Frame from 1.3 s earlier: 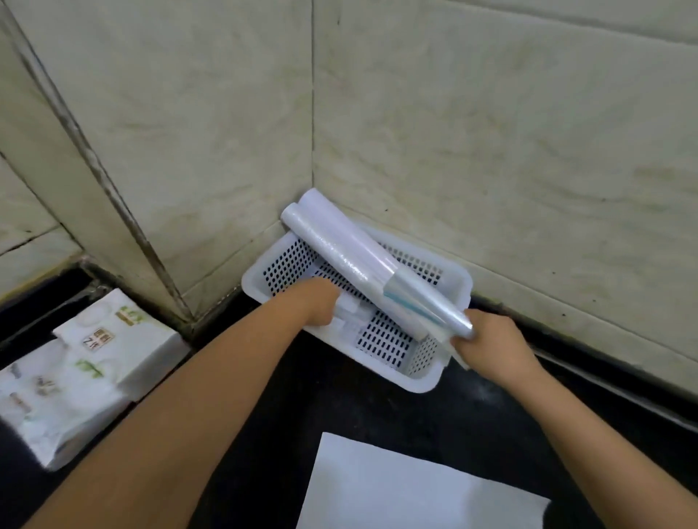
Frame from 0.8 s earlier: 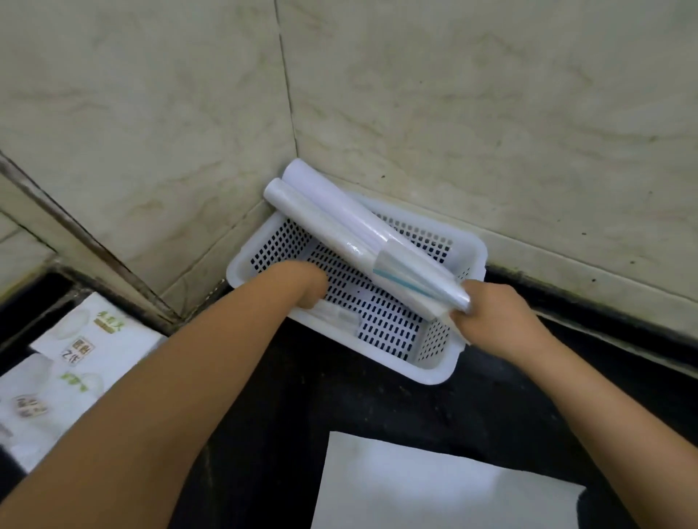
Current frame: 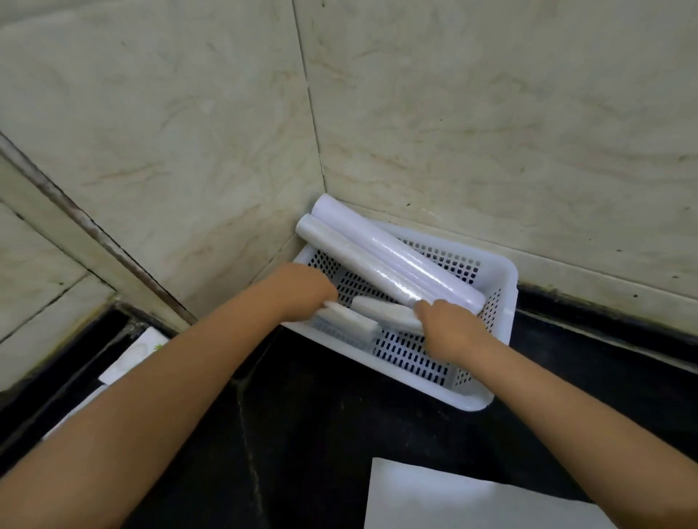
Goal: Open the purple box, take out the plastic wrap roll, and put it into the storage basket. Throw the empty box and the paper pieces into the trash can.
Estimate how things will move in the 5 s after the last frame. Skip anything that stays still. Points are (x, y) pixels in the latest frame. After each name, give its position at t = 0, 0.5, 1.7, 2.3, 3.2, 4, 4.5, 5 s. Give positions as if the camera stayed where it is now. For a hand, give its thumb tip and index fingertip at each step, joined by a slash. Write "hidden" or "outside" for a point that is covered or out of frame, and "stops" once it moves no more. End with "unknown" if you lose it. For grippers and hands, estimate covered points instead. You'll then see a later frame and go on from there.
white paper sheet: (480, 504) (480, 504) outside outside hidden hidden hidden hidden
clear bag bundle with blue stripe: (389, 314) (364, 318) (348, 318) (348, 318) hidden hidden hidden hidden
small whitish plastic bag bundle: (347, 321) (342, 334) hidden hidden hidden hidden hidden hidden
left hand: (312, 298)/(313, 310) (326, 299)/(330, 296) outside outside unknown
right hand: (429, 330)/(415, 309) (361, 351)/(362, 329) outside outside unknown

